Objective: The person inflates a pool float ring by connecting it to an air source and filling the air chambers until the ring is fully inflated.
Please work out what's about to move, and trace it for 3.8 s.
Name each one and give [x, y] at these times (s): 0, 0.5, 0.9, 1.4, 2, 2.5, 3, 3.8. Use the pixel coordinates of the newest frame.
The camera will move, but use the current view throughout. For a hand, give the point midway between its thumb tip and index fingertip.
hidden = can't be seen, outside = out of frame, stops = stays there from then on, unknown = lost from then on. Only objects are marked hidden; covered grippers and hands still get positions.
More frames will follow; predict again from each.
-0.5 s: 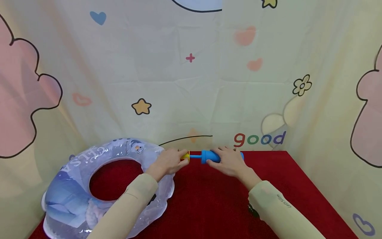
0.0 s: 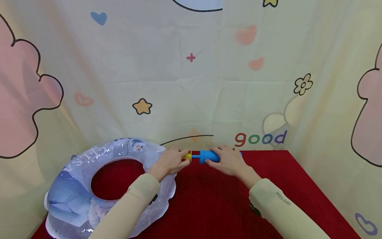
blue hand air pump with yellow nozzle: [210, 157] [224, 156] [215, 156] [208, 155] [226, 156] [216, 156] [212, 155] [224, 155]
right hand: [209, 153] [229, 153] [215, 153] [205, 152] [232, 152] [216, 152] [209, 151] [227, 151]

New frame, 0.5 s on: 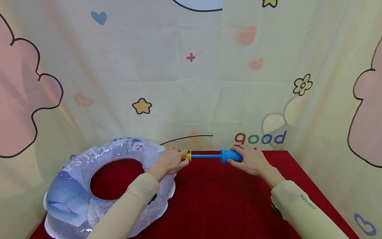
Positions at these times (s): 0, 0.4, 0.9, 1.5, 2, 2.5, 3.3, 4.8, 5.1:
blue hand air pump with yellow nozzle: [224, 156] [215, 156] [207, 155] [226, 156] [215, 156] [211, 155] [223, 155] [223, 155] [211, 155]
right hand: [229, 153] [215, 153] [205, 152] [231, 152] [216, 152] [209, 151] [227, 151] [227, 151] [208, 150]

